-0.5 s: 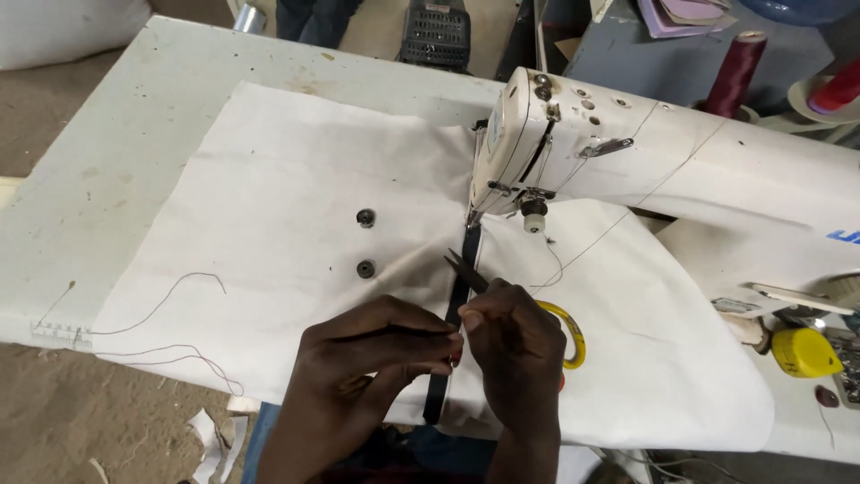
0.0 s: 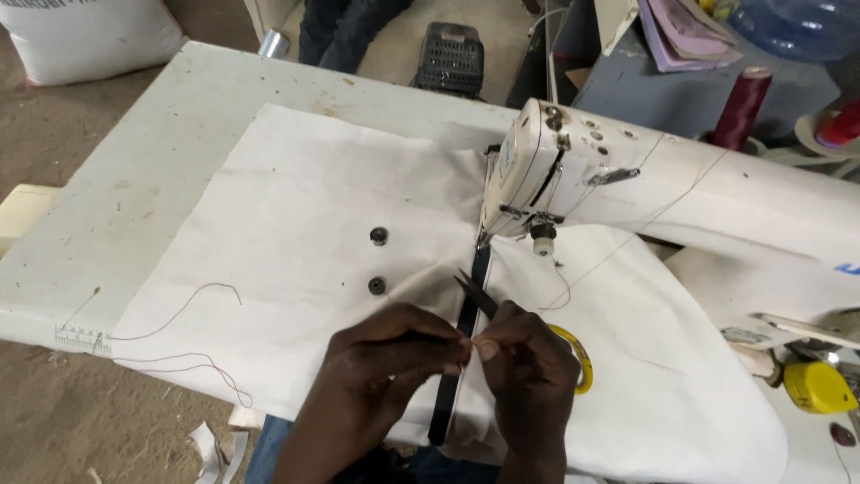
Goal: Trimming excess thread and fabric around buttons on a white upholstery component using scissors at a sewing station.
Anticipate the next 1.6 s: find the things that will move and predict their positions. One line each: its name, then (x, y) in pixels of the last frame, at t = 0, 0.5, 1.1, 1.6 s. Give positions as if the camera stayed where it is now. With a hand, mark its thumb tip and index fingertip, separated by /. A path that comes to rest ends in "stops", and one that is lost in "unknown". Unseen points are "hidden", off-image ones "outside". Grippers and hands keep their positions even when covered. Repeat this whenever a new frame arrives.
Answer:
small bobbin with red thread: (464, 352) (416, 309) (419, 309) (427, 314)
left hand: (447, 355)/(467, 348) (412, 320)/(423, 313) (413, 319)/(429, 313) (417, 325)/(432, 317)
right hand: (475, 342)/(482, 352) (437, 356)/(442, 368) (436, 356)/(439, 367) (434, 364)/(439, 372)

